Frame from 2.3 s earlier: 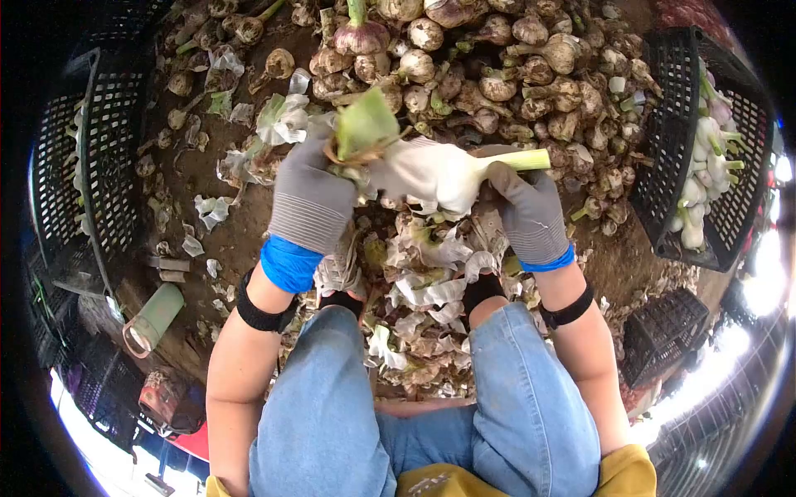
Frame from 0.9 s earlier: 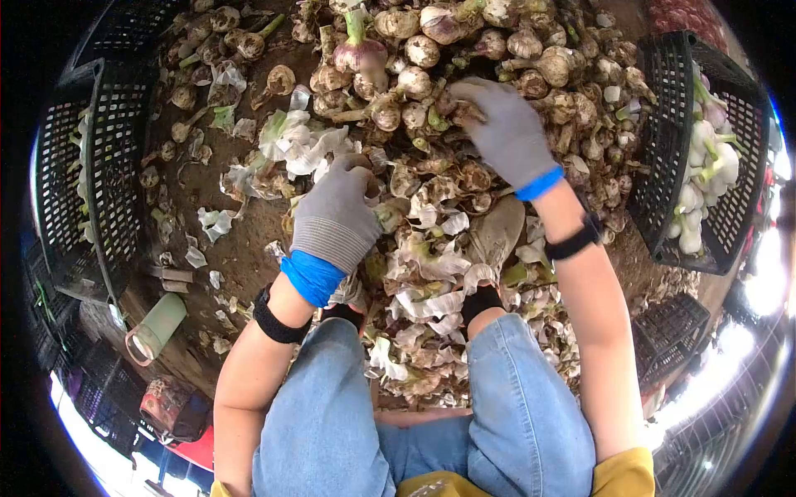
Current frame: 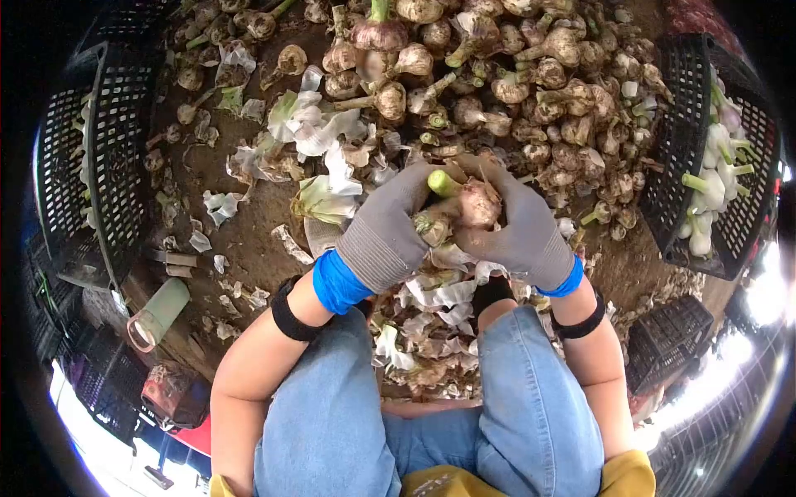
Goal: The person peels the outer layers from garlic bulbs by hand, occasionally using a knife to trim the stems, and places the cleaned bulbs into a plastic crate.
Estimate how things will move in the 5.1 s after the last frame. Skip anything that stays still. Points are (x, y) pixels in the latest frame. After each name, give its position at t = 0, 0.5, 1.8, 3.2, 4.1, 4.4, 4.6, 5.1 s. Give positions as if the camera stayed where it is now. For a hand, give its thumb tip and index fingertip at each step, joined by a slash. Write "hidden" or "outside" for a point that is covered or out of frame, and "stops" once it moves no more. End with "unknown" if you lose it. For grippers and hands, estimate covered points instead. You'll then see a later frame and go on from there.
garlic bulb: (475, 204) (480, 231) (482, 237) hidden hidden hidden hidden hidden
pink garlic bulb: hidden hidden hidden (563, 157) (497, 221) (493, 220) (500, 221) (477, 199)
left hand: (450, 210)/(453, 179) (440, 224)/(447, 184) (447, 219)/(450, 195) (434, 199)/(428, 152) (459, 217)/(448, 188) (466, 215)/(465, 186) (453, 232)/(473, 194) (449, 198)/(458, 164)
right hand: (461, 235)/(467, 167) (487, 228)/(460, 211) (491, 252)/(459, 217) (559, 159)/(577, 154) (486, 241)/(482, 188) (480, 234)/(485, 187) (527, 183)/(476, 213) (507, 187)/(470, 183)

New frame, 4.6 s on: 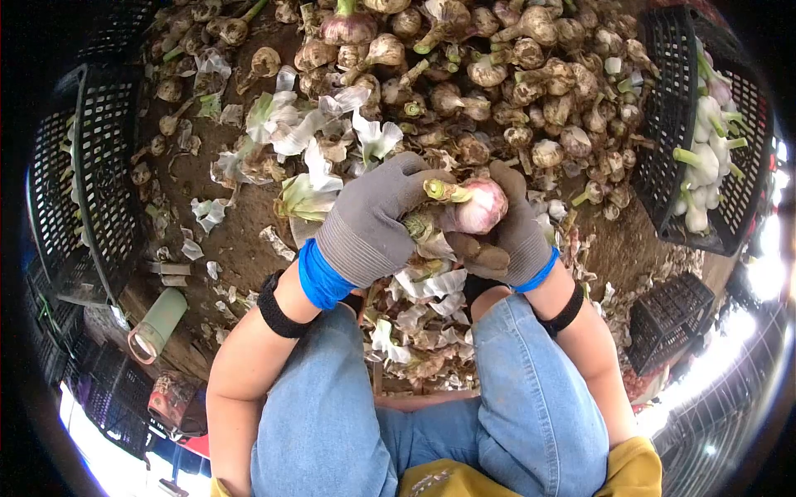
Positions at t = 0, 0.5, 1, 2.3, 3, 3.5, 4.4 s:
pink garlic bulb: (478, 206) (452, 184) (458, 196) (459, 222) (465, 208) (709, 211) hidden
garlic bulb: (546, 154) (546, 154) (546, 154) (546, 154) (546, 154) (546, 154) (487, 188)
left hand: (430, 221)/(447, 180) (423, 186)/(429, 150) (406, 180)/(430, 128) (322, 128)/(319, 93) (432, 224)/(446, 206) (381, 183)/(395, 147) (471, 197)/(455, 168)
right hand: (504, 165)/(452, 199) (482, 170)/(444, 169) (492, 176)/(445, 175) (448, 246)/(461, 186) (455, 227)/(466, 177) (703, 222)/(661, 164) (459, 227)/(499, 151)

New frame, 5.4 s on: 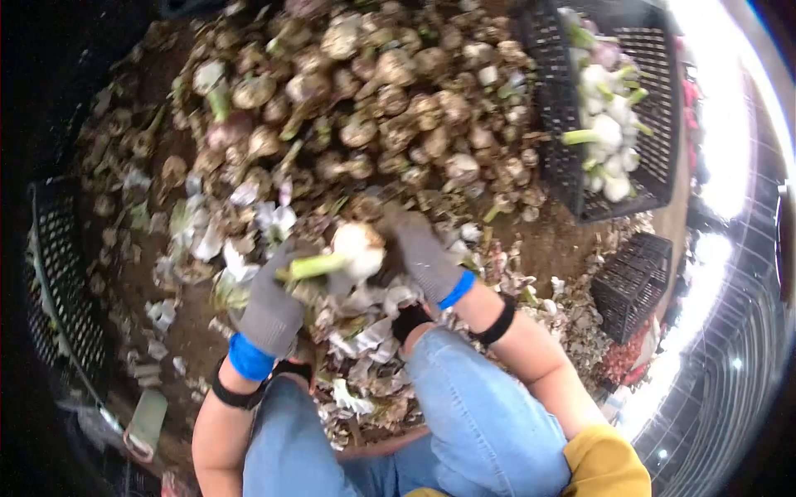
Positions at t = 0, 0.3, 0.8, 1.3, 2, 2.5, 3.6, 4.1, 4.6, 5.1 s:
garlic bulb: (357, 250) (341, 261) (356, 267) (587, 164) hidden hidden hidden hidden hidden hidden
garlic bulb: (461, 169) (461, 169) (461, 169) (461, 169) (375, 248) (376, 265) (373, 237) hidden hidden hidden
garlic bulb: hidden hidden hidden hidden hidden hidden hidden hidden (368, 265) (355, 279)
left hand: (320, 283)/(321, 256) (311, 285)/(314, 255) (339, 321)/(343, 296) (177, 263)/(160, 220) (347, 264)/(330, 241) (314, 287)/(319, 255) (200, 243)/(205, 233) (218, 263)/(211, 205) (353, 277)/(336, 244) (339, 283)/(328, 265)
right hand: (382, 218)/(367, 231) (345, 271)/(342, 244) (373, 259)/(354, 253) (567, 190)/(526, 159) (353, 292)/(367, 219) (363, 235)/(345, 253) (398, 224)/(382, 218) (462, 131)/(455, 99) (361, 284)/(368, 228) (340, 315)/(353, 257)

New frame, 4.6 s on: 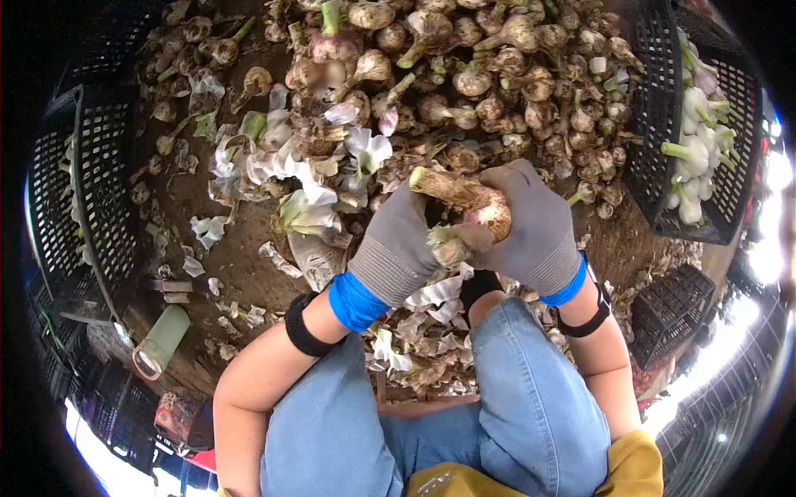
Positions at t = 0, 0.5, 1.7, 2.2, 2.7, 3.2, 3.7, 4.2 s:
garlic bulb: (483, 214) (470, 225) (463, 205) (446, 211) (486, 179) (465, 169) (462, 175) (463, 191)
left hand: (464, 223)/(450, 184) (459, 224)/(441, 203) (420, 206)/(427, 190) (412, 221)/(416, 194) (426, 303)/(448, 284) (440, 221)/(409, 153) (426, 199)/(419, 175) (433, 189)/(424, 165)
right hand: (471, 232)/(493, 176) (444, 261)/(467, 202) (457, 231)/(472, 164) (447, 223)/(448, 195) (524, 171)/(496, 155) (506, 168)/(484, 175) (490, 190)/(488, 192) (503, 202)/(500, 180)

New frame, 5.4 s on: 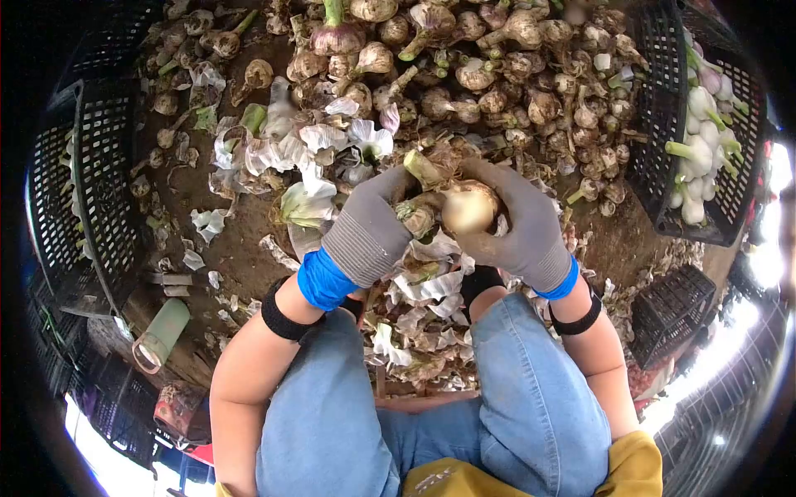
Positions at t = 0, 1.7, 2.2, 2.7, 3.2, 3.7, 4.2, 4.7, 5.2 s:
garlic bulb: (466, 207) (465, 228) (464, 234) (738, 118) hidden hidden hidden hidden hidden
garlic bulb: hidden hidden hidden hidden hidden (506, 158) (454, 218) (452, 220) (452, 204)
left hand: (441, 207)/(435, 177) (438, 237)/(454, 183) (402, 155)/(401, 137) (318, 168)/(335, 149) (292, 194)/(294, 167) (416, 229)/(423, 187) (442, 205)/(428, 189) (436, 213)/(427, 194) (401, 218)/(409, 190)
right hand: (462, 234)/(471, 165) (448, 273)/(452, 215) (446, 262)/(467, 206) (625, 171)/(581, 111) (436, 300)/(421, 290) (493, 182)/(510, 132) (437, 243)/(465, 186) (431, 248)/(462, 188) (464, 180)/(451, 169)

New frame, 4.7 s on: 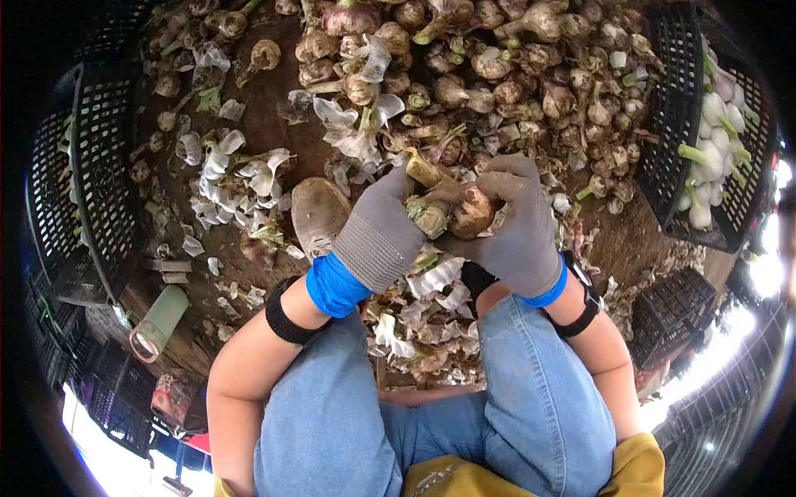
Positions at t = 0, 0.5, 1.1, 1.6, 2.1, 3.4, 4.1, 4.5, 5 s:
garlic bulb: (469, 211) (467, 194) (471, 179) (463, 189) (474, 203) hidden hidden hidden hidden
garlic bulb: (556, 103) (556, 103) (556, 103) (556, 103) (556, 103) (496, 210) (485, 166) (463, 190) (473, 191)
left hand: (453, 203)/(443, 183) (414, 208)/(424, 178) (430, 303)/(469, 288) (437, 203)/(433, 150) (343, 135)/(340, 117) (434, 213)/(445, 166) (348, 183)/(332, 155) (441, 194)/(423, 172) (327, 124)/(322, 110)
right hand: (444, 240)/(482, 178) (481, 171)/(466, 159) (505, 161)/(477, 153) (486, 214)/(487, 186) (508, 232)/(508, 226) (493, 226)/(482, 172) (528, 168)/(518, 152) (486, 238)/(478, 210) (522, 237)/(510, 233)

